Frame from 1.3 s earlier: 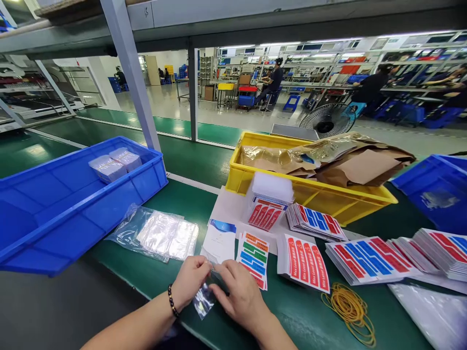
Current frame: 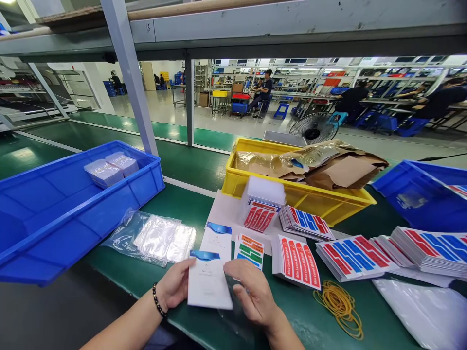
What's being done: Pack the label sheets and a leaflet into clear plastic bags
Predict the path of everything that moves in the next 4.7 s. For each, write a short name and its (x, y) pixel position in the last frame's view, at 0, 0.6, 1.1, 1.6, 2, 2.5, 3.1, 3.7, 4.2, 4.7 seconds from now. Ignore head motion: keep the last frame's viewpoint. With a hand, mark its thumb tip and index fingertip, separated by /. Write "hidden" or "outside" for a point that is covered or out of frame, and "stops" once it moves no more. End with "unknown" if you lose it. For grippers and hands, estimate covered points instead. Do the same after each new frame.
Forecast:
clear plastic bag: (235, 326) (235, 326) (235, 326) (235, 326) (235, 326) hidden hidden (249, 314) (247, 324) (243, 324)
white and blue leaflet: (209, 280) (239, 319) (240, 315) (254, 287) (263, 270) (259, 264) (255, 258) (311, 259) (286, 263) (292, 264)
multicolored label sheet: (250, 255) (248, 257) (249, 255) (240, 300) (239, 289) (234, 290) (236, 248) (296, 234) (266, 245) (271, 244)
red label sheet: (298, 262) (298, 262) (298, 262) (298, 262) (298, 255) (247, 265) (235, 270) (278, 249) (259, 269) (261, 268)
left hand: (198, 259)/(213, 270) (238, 300)/(242, 308) (243, 295)/(248, 304) (242, 268)/(250, 279) (235, 260)/(247, 272) (231, 251)/(242, 264) (238, 263)/(241, 263) (235, 277)/(235, 280) (239, 283)/(239, 285) (237, 282)/(240, 285)
right hand: (237, 277)/(228, 269) (251, 247)/(248, 237) (257, 233)/(255, 229) (275, 265)/(271, 258) (301, 278)/(296, 267) (259, 290)/(250, 278) (239, 297)/(236, 288) (296, 253)/(295, 249) (275, 261)/(275, 256) (278, 262)/(281, 243)

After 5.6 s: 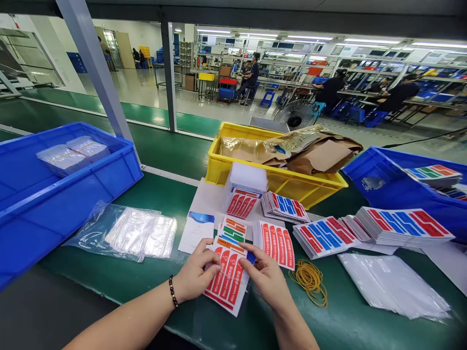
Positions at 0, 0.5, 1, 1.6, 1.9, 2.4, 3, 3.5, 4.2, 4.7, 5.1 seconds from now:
multicolored label sheet: (231, 247) (222, 277) (222, 276) (222, 283) (221, 286) (221, 286) hidden hidden hidden hidden hidden
red label sheet: (226, 277) (216, 307) (216, 309) (213, 316) stops
clear plastic bag: hidden hidden hidden (161, 238) (164, 236) (162, 237) (206, 296) (190, 292) (210, 288) (211, 287) (216, 295)
left hand: (215, 267)/(219, 268) (221, 263)/(216, 258) (222, 265)/(217, 267) (202, 254)/(204, 256) (166, 240)/(158, 245) (154, 245)/(152, 245) (219, 268)/(212, 276) (219, 246)/(214, 260) (222, 258)/(214, 267) (215, 255)/(207, 262) (218, 261)/(221, 255)
right hand: (240, 258)/(234, 247) (230, 272)/(223, 258) (227, 265)/(230, 273) (230, 266)/(229, 266) (235, 263)/(234, 267) (229, 265)/(227, 268) (224, 262)/(217, 254) (221, 268)/(217, 247) (221, 265)/(221, 270) (225, 261)/(229, 255) (228, 266)/(223, 270)

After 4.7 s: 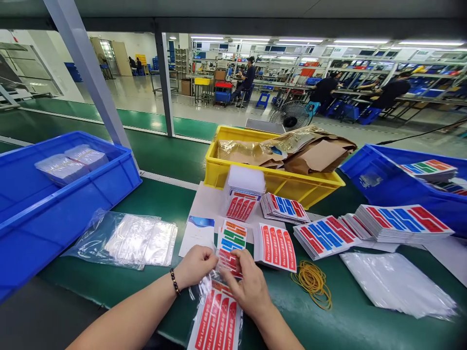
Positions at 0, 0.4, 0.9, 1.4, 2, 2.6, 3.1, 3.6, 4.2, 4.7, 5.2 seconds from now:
clear plastic bag: (212, 295) (218, 302) (220, 313) (219, 312) (251, 310) stops
white and blue leaflet: (198, 235) (198, 235) (198, 235) (196, 236) (220, 278) (216, 296) hidden hidden hidden hidden hidden
multicolored label sheet: (233, 244) (233, 244) (233, 244) (233, 244) (233, 230) (235, 221) (220, 283) (218, 283) (216, 268) (218, 237) (229, 245)
red label sheet: (277, 247) (277, 247) (277, 247) (277, 247) (277, 247) (277, 247) (277, 247) (274, 243) (255, 244) (214, 258) (220, 274)
left hand: (217, 260)/(208, 268) (219, 267)/(221, 260) (220, 296)/(222, 300) (224, 320)/(230, 312) (212, 261)/(223, 266) (216, 279)/(225, 283) (221, 261)/(229, 266) (224, 260)/(230, 267) (214, 244)/(224, 252) (216, 246)/(222, 248) (221, 258)/(226, 260)
right hand: (226, 266)/(230, 261) (229, 271)/(224, 276) (219, 255)/(213, 252) (210, 255)/(201, 245) (243, 228)/(240, 225) (247, 212)/(247, 216) (235, 252)/(230, 249) (275, 264)/(270, 248) (266, 265)/(256, 248) (212, 284)/(206, 271) (233, 259)/(230, 248)

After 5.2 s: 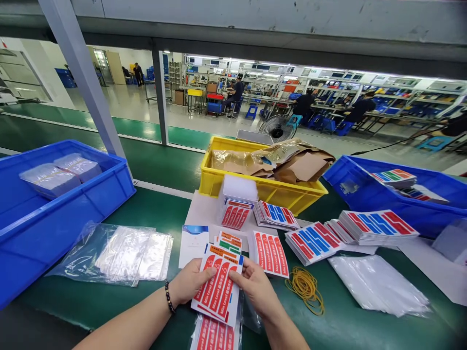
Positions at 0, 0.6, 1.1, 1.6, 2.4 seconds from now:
clear plastic bag: (250, 315) (222, 314) (217, 317) (214, 316) (219, 318)
multicolored label sheet: (225, 255) (257, 237) (233, 245) (221, 289) (225, 292)
red label sheet: (218, 286) (237, 253) (223, 274) (212, 321) (219, 327)
left hand: (219, 270)/(223, 271) (217, 280)/(218, 286) (216, 272)/(216, 275) (219, 272)/(217, 263) (219, 272)/(212, 276)
right hand: (230, 270)/(227, 259) (255, 253)/(252, 246) (239, 264)/(241, 243) (227, 284)/(217, 279) (228, 278)/(233, 286)

